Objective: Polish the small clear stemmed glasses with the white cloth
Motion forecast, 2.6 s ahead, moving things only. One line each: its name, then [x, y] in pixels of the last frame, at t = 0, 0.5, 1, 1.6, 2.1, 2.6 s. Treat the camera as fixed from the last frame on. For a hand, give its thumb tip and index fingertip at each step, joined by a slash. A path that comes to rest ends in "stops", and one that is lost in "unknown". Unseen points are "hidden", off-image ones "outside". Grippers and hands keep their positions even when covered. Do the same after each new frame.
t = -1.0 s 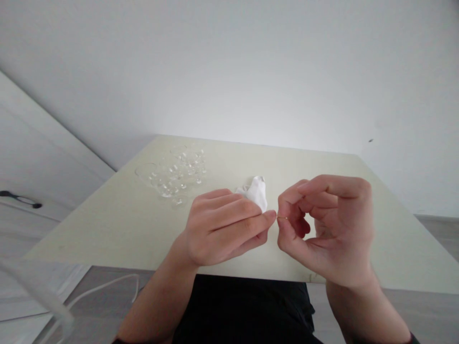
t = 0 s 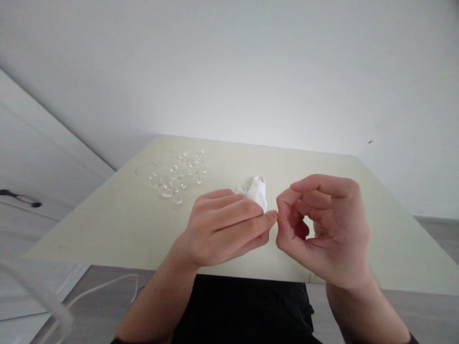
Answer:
right hand: [275, 225]/[298, 190] [275, 225]/[297, 188] [274, 226]/[295, 192] [281, 231]/[308, 186] [281, 229]/[302, 190] [280, 232]/[309, 185]

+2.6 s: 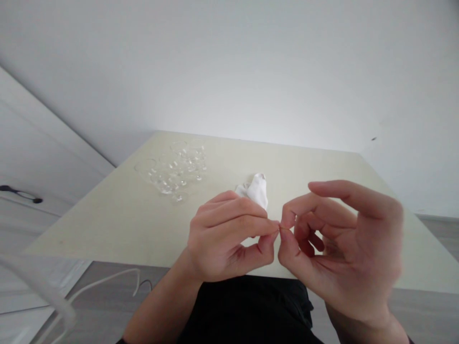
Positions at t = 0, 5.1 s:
left hand: [277, 227]/[280, 234] [269, 228]/[270, 229]
right hand: [282, 238]/[315, 190] [283, 244]/[283, 222]

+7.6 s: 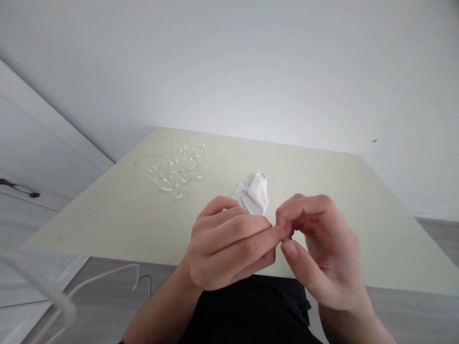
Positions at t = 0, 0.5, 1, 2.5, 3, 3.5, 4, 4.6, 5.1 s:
white cloth: [254, 197] [254, 197] [254, 197] [254, 197] [254, 197] [254, 197] [254, 197] [247, 206] [249, 192]
small clear stemmed glass: hidden hidden hidden hidden hidden hidden hidden [254, 181] [268, 183]
left hand: [276, 240]/[280, 232] [290, 256]/[284, 237] [283, 248]/[285, 236] [281, 246]/[288, 240] [280, 251]/[288, 242] [282, 250]/[290, 241] [279, 241]/[276, 241] [230, 193]/[229, 194] unknown
right hand: [279, 248]/[287, 233] [286, 248]/[286, 235] [288, 248]/[293, 243] [286, 243]/[318, 242] [283, 248]/[319, 243] unknown

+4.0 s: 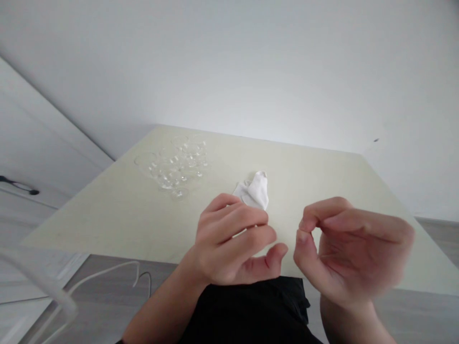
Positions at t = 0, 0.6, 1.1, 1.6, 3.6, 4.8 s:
white cloth: [255, 195] [248, 204] [250, 190] [257, 183] [280, 203] [268, 194]
small clear stemmed glass: hidden [254, 180] [269, 181] [271, 175] [266, 184] [261, 183]
left hand: [280, 239]/[277, 239] [230, 191]/[229, 192] unknown

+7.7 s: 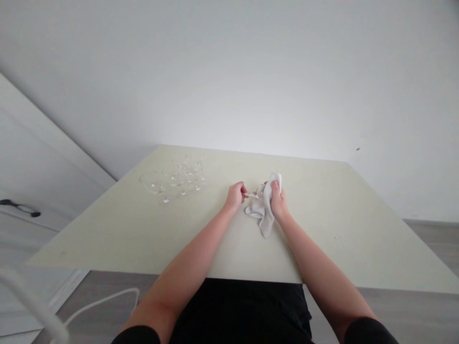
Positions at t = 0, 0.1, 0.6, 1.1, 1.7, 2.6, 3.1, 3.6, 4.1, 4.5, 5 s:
white cloth: [265, 207] [268, 206] [266, 219] [268, 218] [264, 218] [266, 215] [266, 207] [267, 187] [257, 214] [253, 216] [254, 217]
small clear stemmed glass: [259, 194] [260, 193] [261, 198] [261, 200] [260, 199] [260, 196] [259, 191] [273, 176] [250, 187] stops
right hand: [273, 182]/[265, 187] [278, 181]/[266, 186] [257, 200]/[261, 199] [257, 200]/[259, 202] [256, 196]/[257, 201] [265, 190]/[264, 196] [268, 186]/[259, 188] [266, 186]/[265, 182] [255, 197]/[249, 202] [251, 199]/[247, 203] [252, 200]/[248, 205]

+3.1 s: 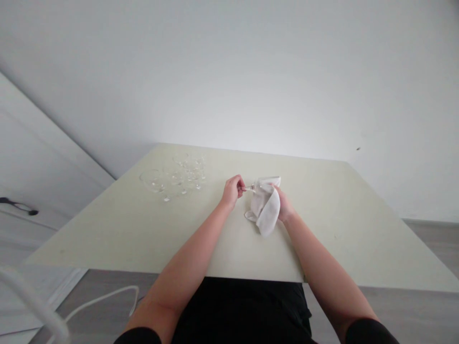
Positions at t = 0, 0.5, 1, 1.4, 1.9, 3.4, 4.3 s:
white cloth: [267, 206] [268, 186] [258, 213] [254, 215] [255, 216] [248, 214] hidden
small clear stemmed glass: [260, 190] [274, 176] [251, 186] [249, 187] [251, 188] [257, 163] [283, 171]
left hand: [242, 176]/[243, 187] [258, 186]/[256, 190] [249, 182]/[254, 176] [249, 181]/[255, 178] [249, 185]/[256, 180] [270, 165]/[255, 154] [294, 174]/[280, 160]
right hand: [270, 186]/[260, 187] [267, 185]/[266, 182] [256, 196]/[250, 201] [252, 198]/[248, 202] [253, 200]/[249, 204] [241, 205]/[242, 204] unknown

